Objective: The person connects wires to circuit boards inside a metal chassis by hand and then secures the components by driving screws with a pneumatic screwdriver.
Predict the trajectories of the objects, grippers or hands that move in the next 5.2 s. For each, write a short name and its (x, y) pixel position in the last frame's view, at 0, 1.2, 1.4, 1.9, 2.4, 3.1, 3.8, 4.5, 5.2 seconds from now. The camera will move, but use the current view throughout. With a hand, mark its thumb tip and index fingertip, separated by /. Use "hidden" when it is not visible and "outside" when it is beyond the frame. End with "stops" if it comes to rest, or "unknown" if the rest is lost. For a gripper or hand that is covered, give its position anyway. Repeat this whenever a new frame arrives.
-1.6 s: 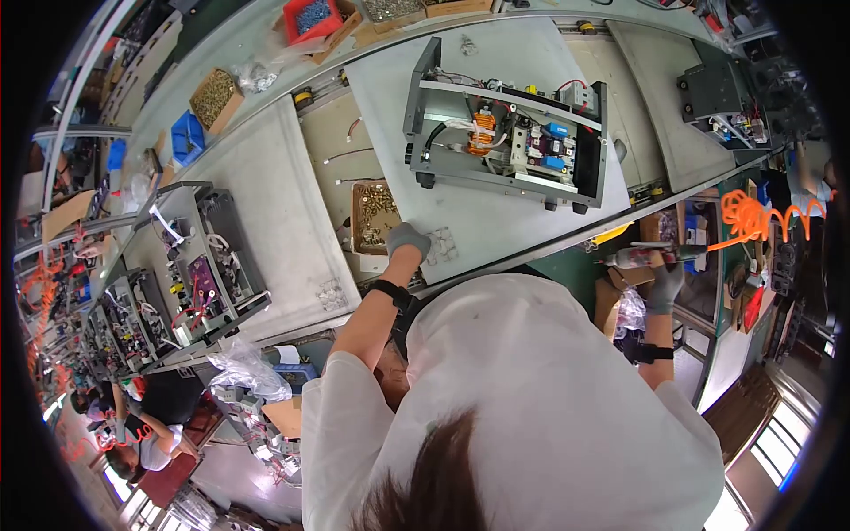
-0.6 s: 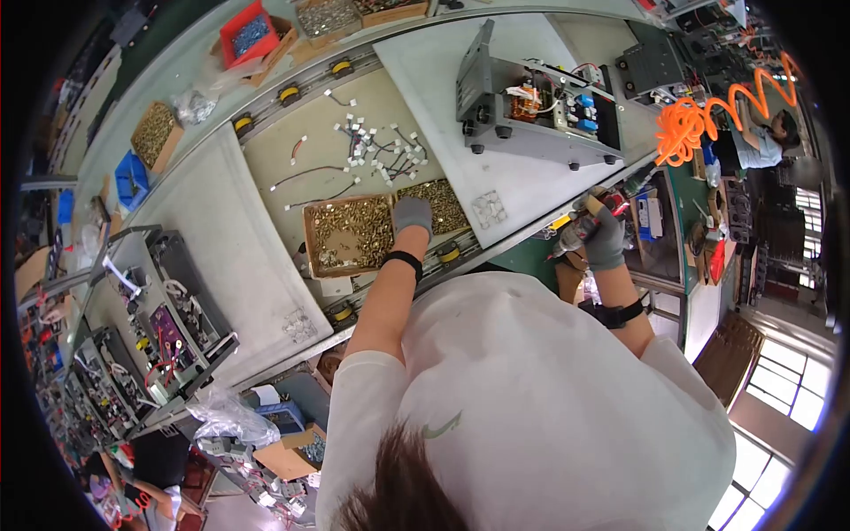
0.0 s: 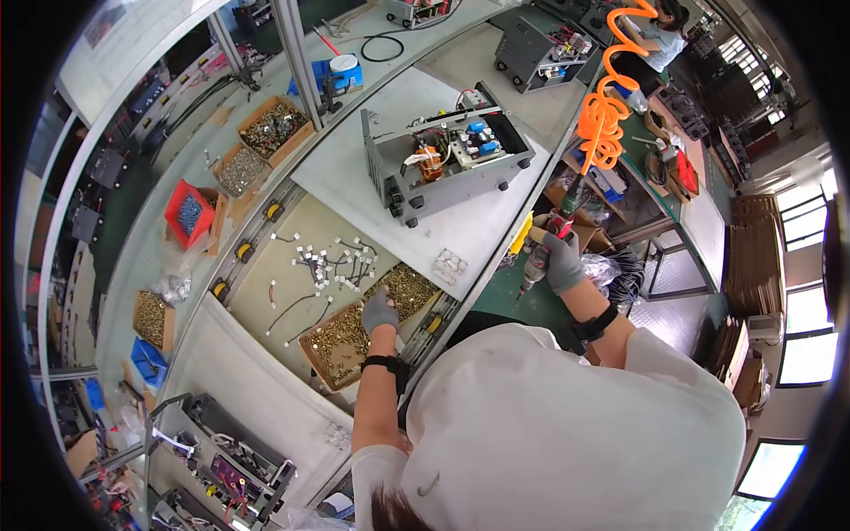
red pneumatic screwdriver: (549, 243) (456, 199) (472, 169) (525, 106) (514, 130) (512, 130) (516, 122) (462, 99) (448, 111)
small brass screw: hidden hidden hidden (461, 198) (454, 205) (468, 183) (469, 171) (428, 147) hidden
left hand: (389, 302)/(385, 293) (420, 295)/(420, 294) (432, 265)/(428, 265) (449, 198)/(459, 205) (447, 204)/(456, 213) (395, 196)/(380, 203) (414, 204)/(407, 198) (416, 194)/(409, 190) (415, 197)/(410, 187)
right hand: (537, 233)/(536, 224) (468, 218)/(458, 206) (486, 190)/(468, 181) (536, 87)/(521, 79) (517, 114)/(503, 102) (515, 113)/(505, 100) (517, 105)/(510, 94) (453, 91)/(448, 80) (434, 122)/(427, 107)

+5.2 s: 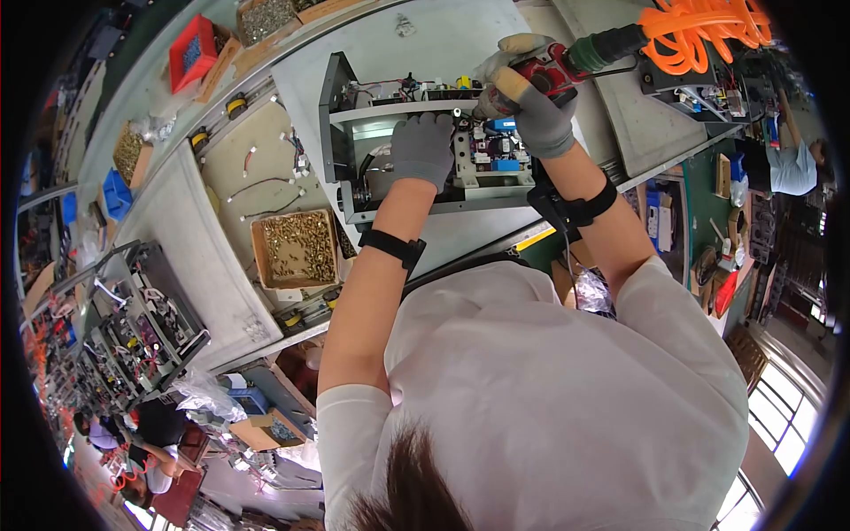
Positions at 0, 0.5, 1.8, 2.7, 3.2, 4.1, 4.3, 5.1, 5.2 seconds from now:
red pneumatic screwdriver: (538, 76) (517, 79) (583, 151) (598, 167) (637, 176) (633, 184) (627, 178) (605, 143) (593, 144)
left hand: (439, 140)/(440, 125) (440, 137)/(442, 125) (313, 256)/(295, 249) (291, 263)/(290, 258) (397, 208)/(404, 197) (463, 186)/(475, 195) (450, 188)/(461, 191) (438, 168)/(436, 162) (443, 171)/(442, 166)
right hand: (505, 79)/(509, 49) (470, 93)/(479, 73) (615, 120)/(603, 86) (616, 138)/(613, 107) (660, 156)/(660, 120) (661, 177)/(664, 132) (662, 162)/(661, 122) (612, 126)/(616, 103) (586, 127)/(593, 104)

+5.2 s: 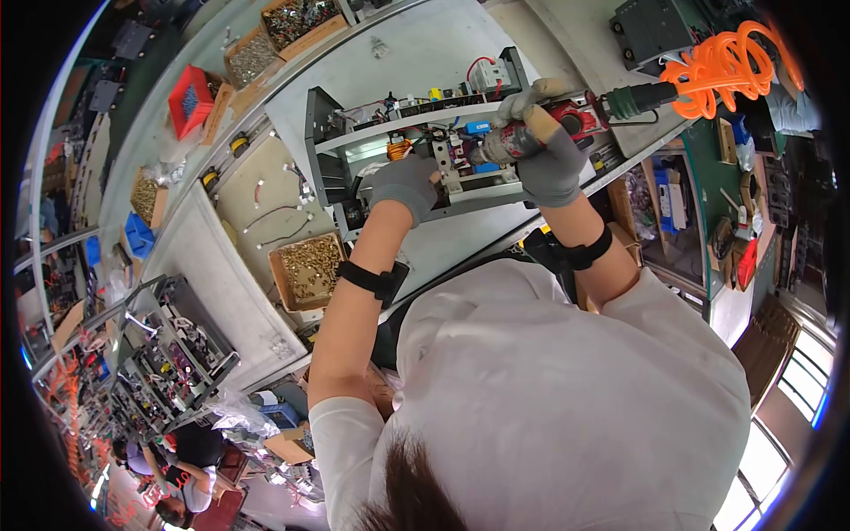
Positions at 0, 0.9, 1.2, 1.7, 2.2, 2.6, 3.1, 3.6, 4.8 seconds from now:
red pneumatic screwdriver: (545, 131) (520, 165) (510, 150) (474, 153) (478, 162) (506, 153) (590, 151) (579, 147) (610, 137)
left hand: (427, 182)/(426, 177) (430, 183)/(423, 182) (425, 188)/(410, 184) (423, 189)/(408, 188) (425, 192)/(408, 186) (405, 173)/(412, 166) (440, 175)/(455, 176) (433, 176)/(451, 175) (424, 129)/(464, 147)
right hand: (534, 116)/(538, 92) (474, 166)/(479, 148) (471, 154)/(478, 129) (434, 164)/(436, 143) (432, 171)/(442, 157) (467, 147)/(476, 121) (612, 130)/(614, 93) (593, 129)/(596, 88) (634, 120)/(632, 91)

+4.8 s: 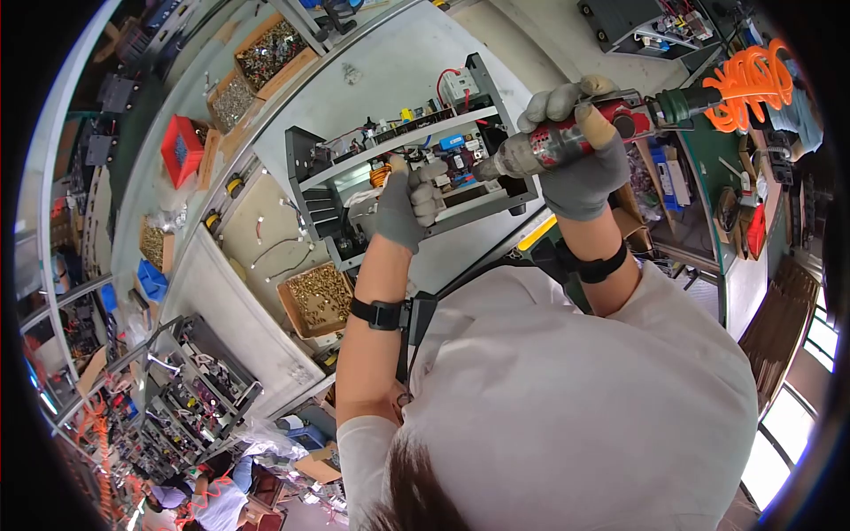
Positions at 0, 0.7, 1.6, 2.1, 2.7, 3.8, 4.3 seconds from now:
red pneumatic screwdriver: (568, 138) (542, 128) (506, 148) (470, 154) (465, 150) (561, 142) (561, 145)
left hand: (397, 153)/(439, 165) (438, 162)/(432, 162) (431, 155)/(425, 156) (422, 159)/(414, 163) (427, 159)/(415, 163) (436, 173)/(452, 176) (451, 173)/(464, 182)
right hand: (592, 115)/(585, 83) (534, 113)/(536, 91) (469, 151)/(480, 122) (429, 166)/(432, 144) (423, 159)/(426, 141) (580, 120)/(573, 89) (583, 120)/(570, 98)

